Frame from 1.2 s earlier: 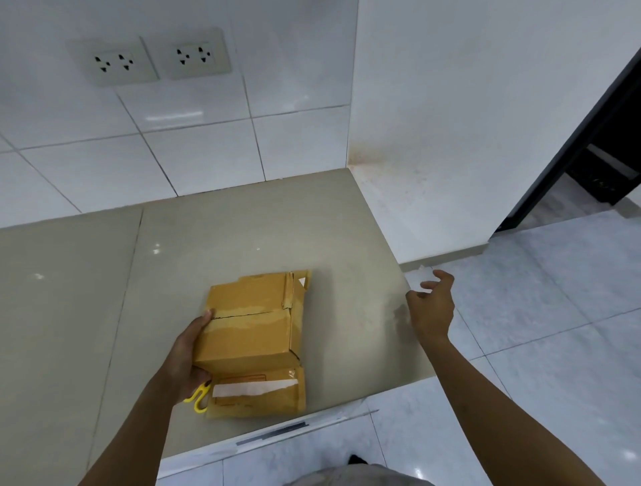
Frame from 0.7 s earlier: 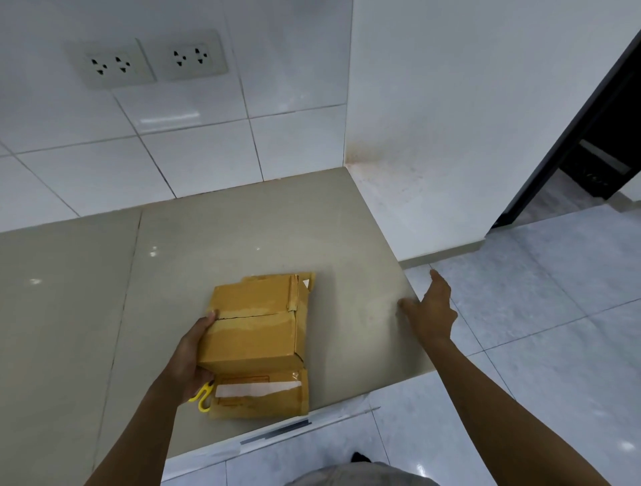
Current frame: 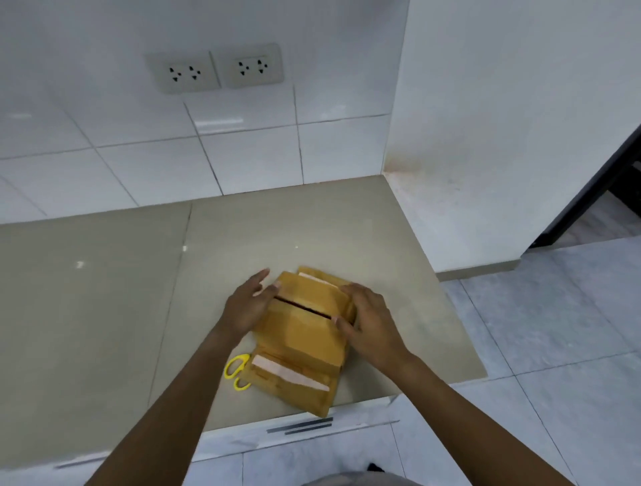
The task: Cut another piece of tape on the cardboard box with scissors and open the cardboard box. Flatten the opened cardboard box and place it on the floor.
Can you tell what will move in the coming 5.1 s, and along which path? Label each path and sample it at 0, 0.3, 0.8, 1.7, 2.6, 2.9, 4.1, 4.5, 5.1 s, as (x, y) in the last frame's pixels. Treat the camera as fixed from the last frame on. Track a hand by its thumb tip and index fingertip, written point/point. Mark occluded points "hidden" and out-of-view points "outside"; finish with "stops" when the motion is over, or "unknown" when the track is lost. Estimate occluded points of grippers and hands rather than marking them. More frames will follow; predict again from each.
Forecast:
yellow-brown cardboard box: (302, 334) (307, 339) (315, 325) (296, 332) (304, 262) (311, 327) (303, 350) (305, 348) (315, 340)
left hand: (279, 280)/(271, 269) (302, 321)/(245, 302) (302, 320)/(246, 293) (307, 311)/(276, 292) (234, 265)/(256, 231) (246, 347)/(271, 320) (280, 404)/(293, 325) (219, 324)/(212, 323) (268, 364)/(245, 315)
right hand: (333, 315)/(341, 288) (331, 327)/(344, 301) (384, 280)/(375, 294) (317, 316)/(327, 325) (378, 275)/(369, 254) (387, 339)/(368, 323) (297, 358)/(308, 317) (352, 318)/(373, 297) (362, 308)/(377, 285)

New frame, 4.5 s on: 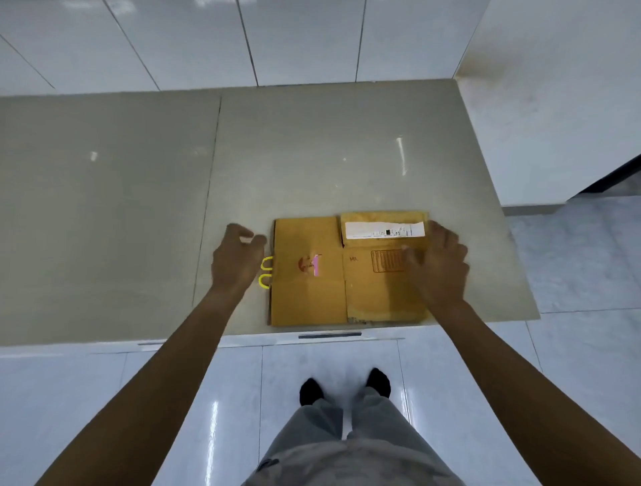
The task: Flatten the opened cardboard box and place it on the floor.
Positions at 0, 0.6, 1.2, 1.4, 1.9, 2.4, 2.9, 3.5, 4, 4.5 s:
yellow-brown cardboard box: (351, 269) (366, 263) (446, 274) (512, 314) outside outside outside outside (576, 187) (514, 205)
left hand: (264, 234)/(254, 232) (317, 280)/(291, 227) (382, 316)/(375, 253) (439, 381)/(435, 283) (570, 450)/(600, 365) outside outside (597, 239)/(597, 186) (548, 222)/(544, 183) (489, 229)/(484, 202)
right hand: (407, 244)/(433, 224) (421, 234)/(442, 212) (536, 240)/(536, 216) (621, 282)/(612, 254) outside outside outside outside (607, 190)/(609, 164) (537, 207)/(538, 188)

